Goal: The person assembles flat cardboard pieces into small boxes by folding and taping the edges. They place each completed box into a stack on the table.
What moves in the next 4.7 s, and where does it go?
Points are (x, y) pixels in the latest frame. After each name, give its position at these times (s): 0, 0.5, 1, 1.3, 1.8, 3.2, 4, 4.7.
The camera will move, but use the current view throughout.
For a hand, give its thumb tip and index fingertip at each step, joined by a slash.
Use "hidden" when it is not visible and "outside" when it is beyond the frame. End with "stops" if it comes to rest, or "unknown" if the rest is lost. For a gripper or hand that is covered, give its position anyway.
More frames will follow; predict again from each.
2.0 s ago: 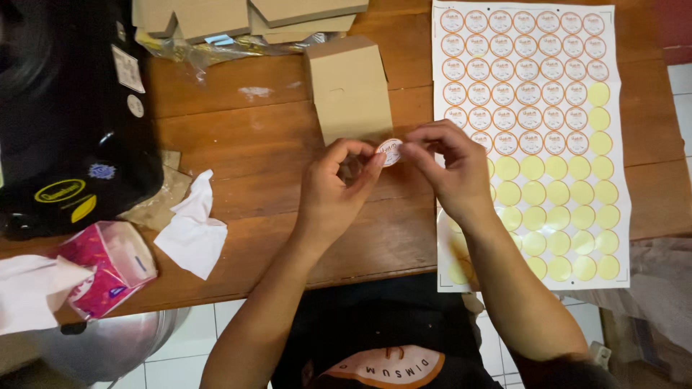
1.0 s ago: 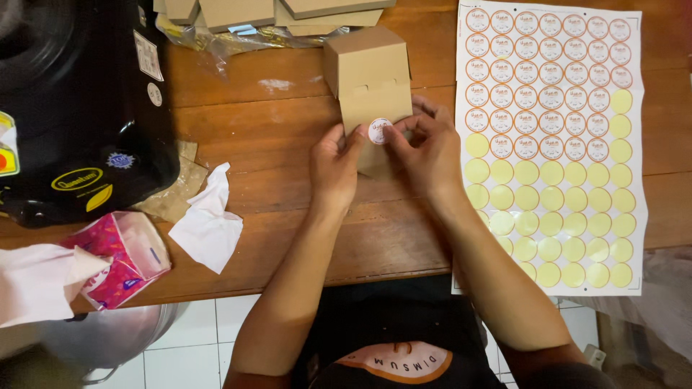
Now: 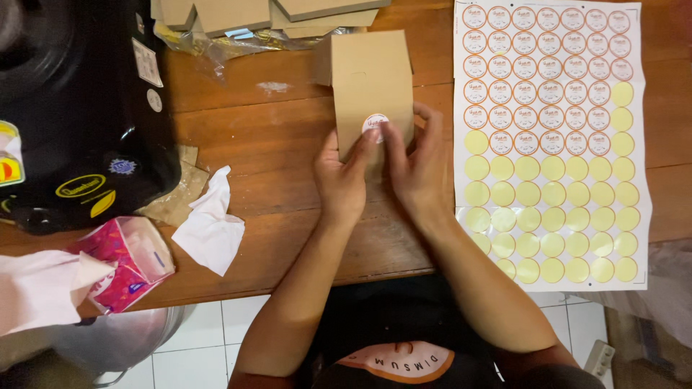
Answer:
round logo sticker: (375, 126) (377, 140) (402, 150) (462, 132) hidden hidden hidden hidden
folded cardboard box: (371, 92) (376, 105) (405, 127) (469, 109) outside outside outside outside
left hand: (376, 130)/(364, 119) (361, 132)/(360, 128) (386, 124)/(389, 128) (462, 134)/(457, 106) (519, 26)/outside outside outside outside
right hand: (389, 126)/(411, 104) (402, 120)/(404, 135) (444, 136)/(415, 121) (476, 130)/(473, 100) (592, 11)/(591, 43) outside outside outside

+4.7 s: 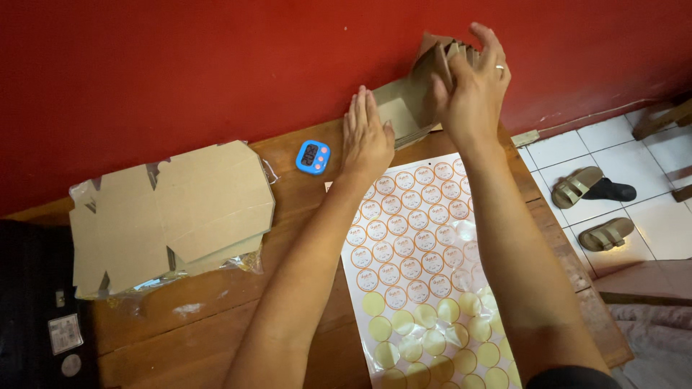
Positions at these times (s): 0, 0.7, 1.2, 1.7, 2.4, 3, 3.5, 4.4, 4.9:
folded cardboard box: (411, 99) (388, 101) (388, 101) (388, 101) (388, 101) hidden hidden hidden hidden
flat cardboard box blank: (173, 213) (173, 213) (173, 196) (173, 197) (174, 207) (284, 325) (289, 311) (286, 334) (299, 324)
left hand: (389, 124)/(369, 92) (383, 147)/(359, 110) (203, 253)/(186, 233) (132, 282)/(140, 270) (113, 291)/(114, 275) outside (222, 386)/(205, 364) (206, 383)/(195, 356) (235, 347)/(211, 298)
right hand: (435, 81)/(446, 70) (412, 98)/(442, 52) (238, 242)/(224, 221) (219, 237)/(204, 225) (198, 244)/(192, 240) outside/(269, 386) (261, 369)/(255, 334) (251, 383)/(262, 369) (255, 342)/(233, 298)

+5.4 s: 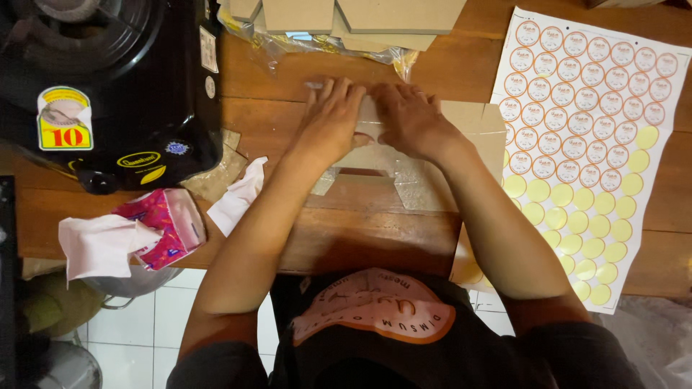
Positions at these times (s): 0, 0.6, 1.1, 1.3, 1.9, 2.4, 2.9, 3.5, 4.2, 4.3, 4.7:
flat cardboard box blank: (409, 153) (406, 156) (409, 152) (408, 151) (410, 154) (409, 153) (410, 153) (417, 170) (411, 154) (407, 150) (399, 148)
left hand: (364, 142)/(362, 96) (364, 146)/(360, 98) (359, 152)/(366, 138) (355, 155)/(363, 136) (392, 151)/(396, 123) (390, 137)/(390, 137) (404, 157)/(404, 131) (425, 238)/(431, 189) (398, 185)/(395, 187) (395, 181)/(390, 182) (398, 188)/(400, 184)
right hand: (378, 142)/(381, 99) (380, 148)/(386, 97) (383, 151)/(380, 141) (373, 158)/(370, 150) (419, 140)/(424, 90) (416, 139)/(423, 110) (414, 161)/(409, 134) (454, 163)/(448, 134) (421, 223)/(420, 172) (417, 220)/(417, 173) (406, 203)/(418, 198)

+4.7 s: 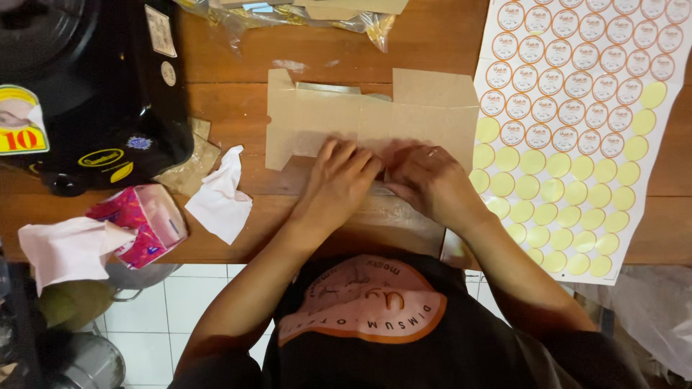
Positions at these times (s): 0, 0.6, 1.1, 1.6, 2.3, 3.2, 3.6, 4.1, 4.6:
flat cardboard box blank: (373, 126) (370, 130) (367, 128) (363, 126) (361, 140) (386, 122) (388, 123) (394, 119) (398, 120)
left hand: (374, 169)/(376, 165) (365, 154)/(360, 139) (382, 183)/(375, 173) (382, 187)/(372, 170) (273, 192)/(272, 164) (302, 156)/(280, 135) (286, 143)/(283, 128) (306, 111)/(296, 80) (318, 128)/(310, 109)
right hand: (384, 185)/(396, 178) (380, 159)/(394, 145) (371, 139)/(405, 102) (350, 141)/(361, 97) (303, 178)/(312, 168) (311, 185)/(309, 170) (322, 179)/(328, 170) (311, 191)/(307, 156) (316, 195)/(313, 168)

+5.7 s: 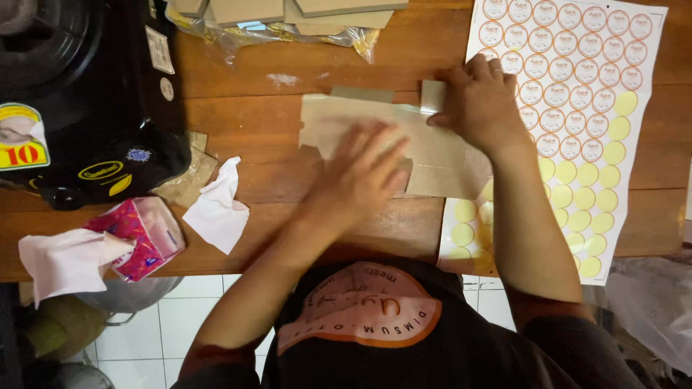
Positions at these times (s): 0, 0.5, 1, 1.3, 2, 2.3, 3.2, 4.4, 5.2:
flat cardboard box blank: (398, 138) (374, 169) (372, 169) (373, 168) (330, 145) (325, 139) (323, 138) (335, 140) (333, 141)
left hand: (406, 168)/(407, 136) (385, 163)/(397, 139) (392, 168)/(404, 149) (404, 171)/(413, 151) (373, 155)/(375, 136) (387, 162)/(374, 138) (375, 144)/(378, 132) (368, 207)/(375, 170) (381, 167)/(374, 159)
right hand: (432, 125)/(442, 74) (422, 148)/(419, 122) (420, 172)/(417, 148) (416, 177)/(415, 147) (412, 129)/(402, 95) (403, 143)/(412, 104) (405, 159)/(405, 139) (385, 197)/(390, 175) (395, 169)/(408, 155)

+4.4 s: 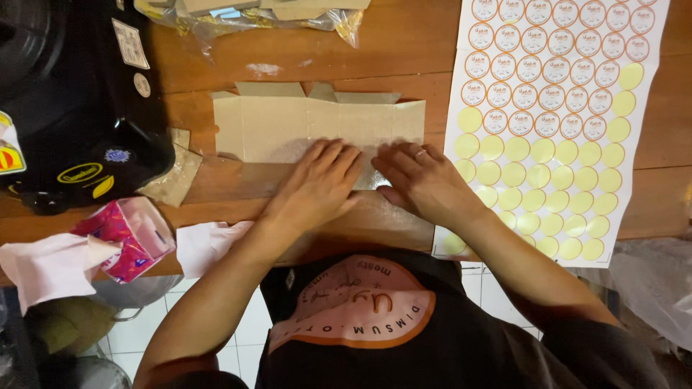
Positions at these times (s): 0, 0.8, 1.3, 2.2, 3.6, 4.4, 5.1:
left hand: (358, 197)/(362, 159) (369, 155)/(362, 148) (367, 149)/(356, 136) (367, 167)/(365, 151) (388, 162)/(392, 141) (390, 166)/(397, 144) (399, 169)/(403, 140)
right hand: (374, 187)/(378, 164) (385, 157)/(398, 142) (388, 155)/(397, 161) (373, 167)/(370, 155) (411, 140)/(416, 112) (424, 140)/(428, 134) (434, 137)/(445, 108)

